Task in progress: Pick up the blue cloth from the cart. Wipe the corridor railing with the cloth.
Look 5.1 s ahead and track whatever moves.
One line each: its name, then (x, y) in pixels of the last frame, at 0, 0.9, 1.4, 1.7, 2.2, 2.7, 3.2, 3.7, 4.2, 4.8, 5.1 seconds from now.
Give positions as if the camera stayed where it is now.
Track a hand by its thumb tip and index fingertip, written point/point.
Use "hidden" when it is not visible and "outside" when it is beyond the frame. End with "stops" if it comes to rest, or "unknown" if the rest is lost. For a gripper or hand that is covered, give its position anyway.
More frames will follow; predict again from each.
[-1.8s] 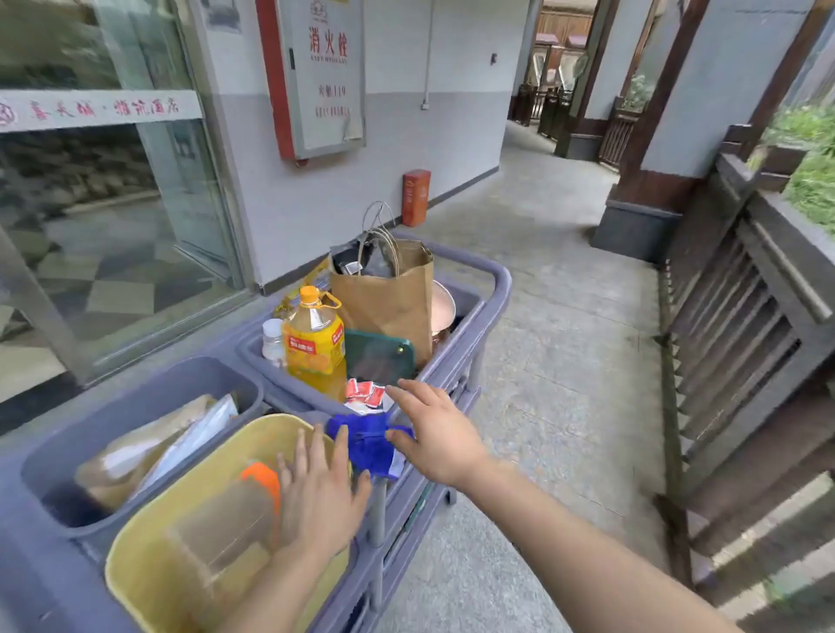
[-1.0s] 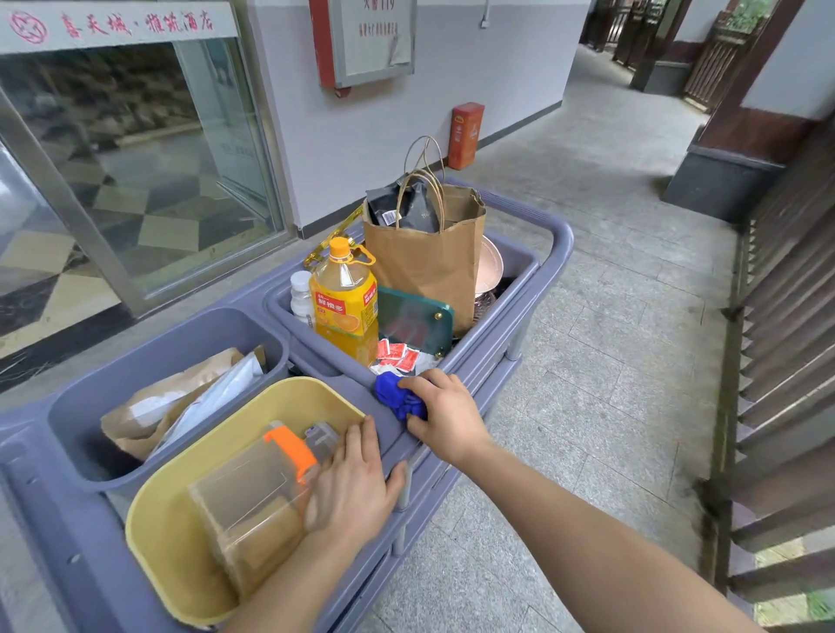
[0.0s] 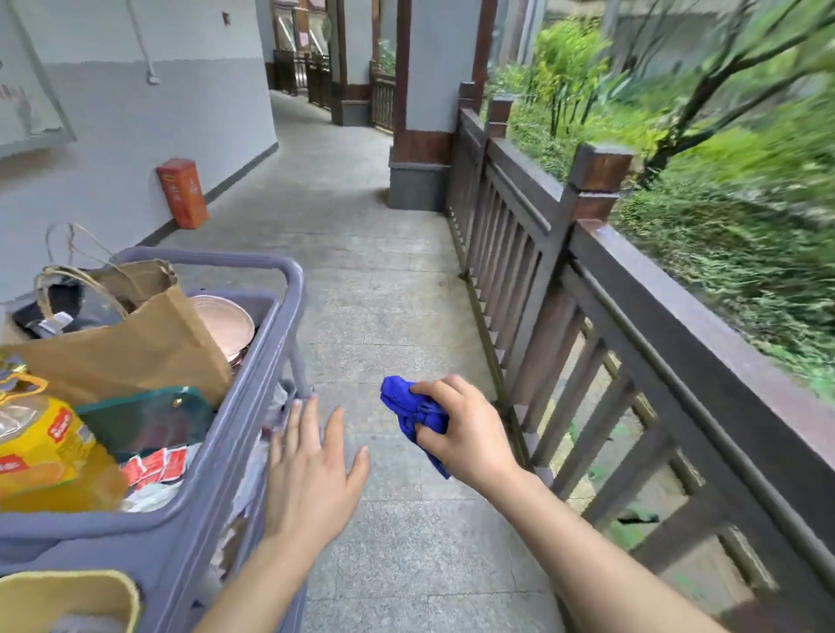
blue cloth: (414, 409) outside outside outside outside outside outside outside outside outside outside
left hand: (363, 449)/(337, 417) (756, 503)/(738, 445) outside/(832, 400) outside/(829, 407) (819, 423)/(813, 413) (812, 420)/(811, 411) (809, 421)/(808, 412) (809, 424)/(812, 416) (807, 425)/(817, 414) (768, 356)/(781, 348) (719, 330)/(721, 331)
right hand: (420, 427)/(413, 390) outside outside outside outside outside outside outside outside outside outside

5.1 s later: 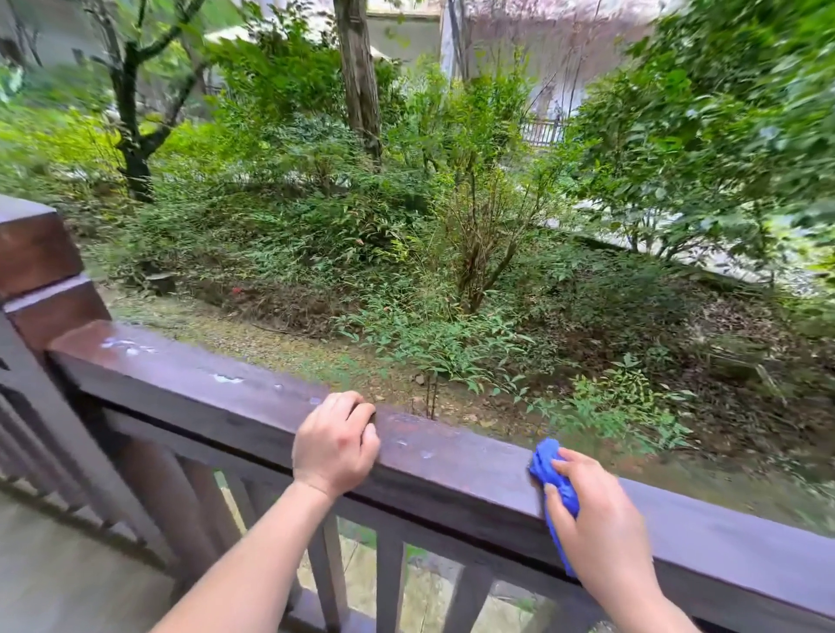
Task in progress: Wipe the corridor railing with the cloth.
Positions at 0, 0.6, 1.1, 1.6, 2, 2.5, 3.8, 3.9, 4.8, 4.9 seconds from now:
blue cloth: (553, 476) (560, 469) (560, 458) (435, 459) (414, 436) (431, 426) (368, 407) (331, 418) (314, 400) (326, 394)
left hand: (367, 424)/(366, 416) (367, 422)/(369, 415) (368, 423)/(368, 414) (369, 424)/(371, 412) (370, 425)/(369, 419) (274, 399)/(274, 400) (276, 400)/(276, 400) (276, 401)/(276, 400) (182, 372)/(200, 358) (181, 370)/(200, 356)
right hand: (551, 505)/(552, 479) (561, 484)/(564, 461) (561, 475)/(565, 457) (438, 483)/(435, 455) (416, 467)/(415, 438) (425, 442)/(429, 422) (365, 429)/(369, 413) (332, 442)/(335, 421) (310, 425)/(313, 395) (323, 419)/(325, 392)

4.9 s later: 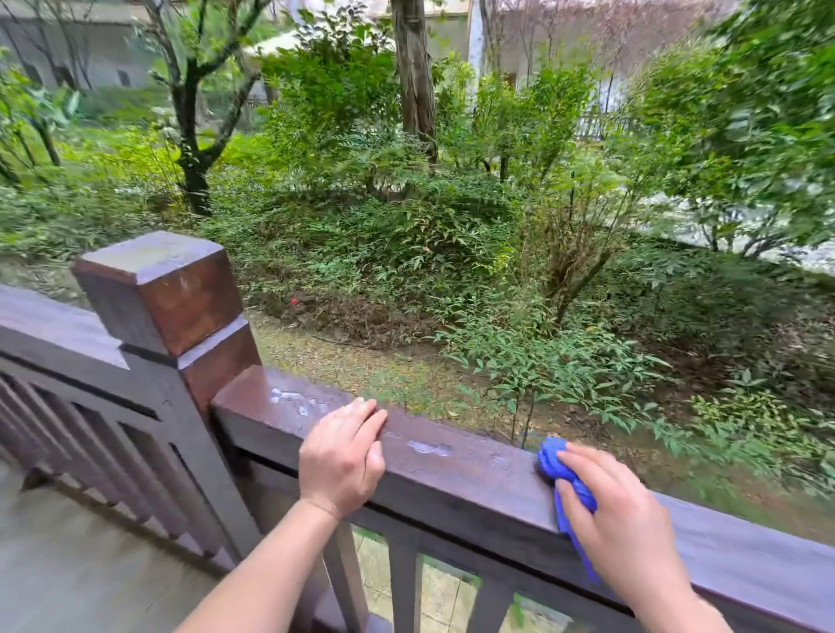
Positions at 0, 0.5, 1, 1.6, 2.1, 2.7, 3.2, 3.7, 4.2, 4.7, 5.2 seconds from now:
blue cloth: (560, 470) (514, 452) (480, 473) (459, 436) (427, 447) (425, 429) (413, 422) (368, 423) (352, 425) (347, 400) (305, 408)
left hand: (372, 435)/(382, 414) (371, 436)/(379, 413) (371, 431)/(379, 413) (335, 398)/(338, 375) (212, 265)/(192, 262) (203, 265)/(186, 257) (208, 263)/(192, 259) (205, 264)/(189, 257) (201, 262)/(190, 258) (195, 264)/(191, 248) (194, 259)/(195, 246)
right hand: (561, 503)/(560, 468) (520, 491)/(518, 458) (490, 508)/(487, 475) (464, 471)/(461, 441) (432, 487)/(431, 451) (429, 454)/(423, 430) (415, 432)/(417, 419) (370, 435)/(377, 432) (356, 442)/(360, 421) (351, 413)/(351, 403) (314, 423)/(314, 416)

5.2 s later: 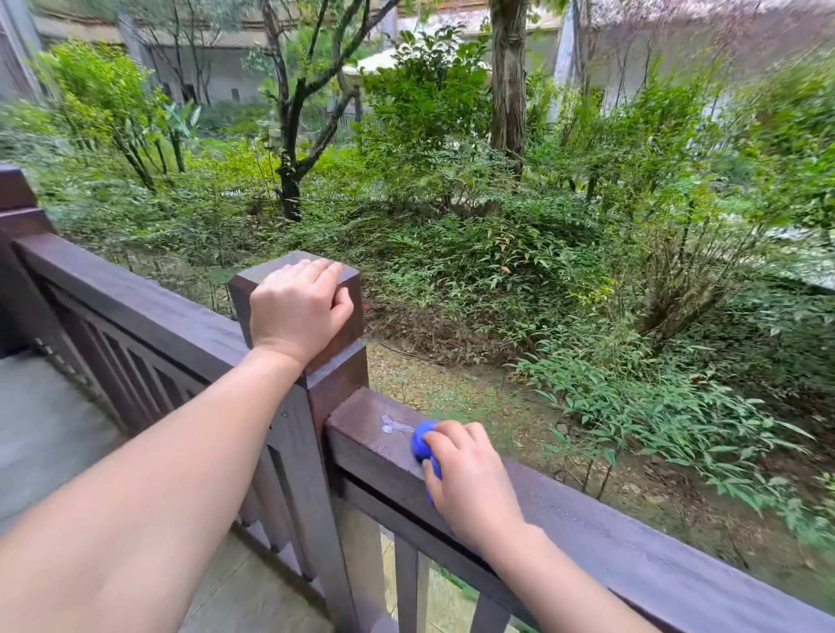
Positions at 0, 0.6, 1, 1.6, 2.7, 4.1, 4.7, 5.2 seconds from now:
blue cloth: (423, 444) (467, 460) (425, 451) (431, 431) (399, 418) (345, 434) (437, 491) outside
left hand: (335, 282)/(335, 269) (334, 284)/(337, 270) (335, 282)/(336, 270) (334, 284)/(336, 273) (335, 284)/(335, 273) (331, 288)/(333, 278) (338, 454)/(316, 403) outside
right hand: (433, 462)/(431, 453) (445, 489)/(458, 472) (417, 480)/(422, 468) (421, 430)/(429, 434) (396, 418)/(405, 420) (341, 433)/(341, 432) (410, 468)/(400, 462) outside

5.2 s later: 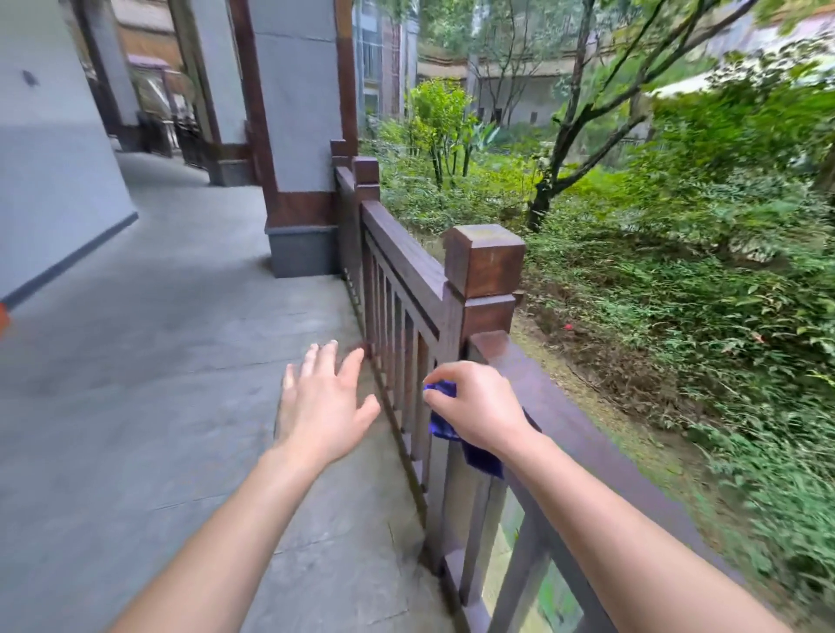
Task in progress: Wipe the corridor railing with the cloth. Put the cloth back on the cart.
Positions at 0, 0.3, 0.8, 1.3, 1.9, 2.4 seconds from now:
blue cloth: (450, 420) (375, 479) outside outside hidden hidden
left hand: (370, 393)/(356, 348) (277, 457)/(262, 401) outside unknown
right hand: (430, 388)/(426, 385) (355, 438)/(352, 432) (141, 615)/(142, 597) outside unknown

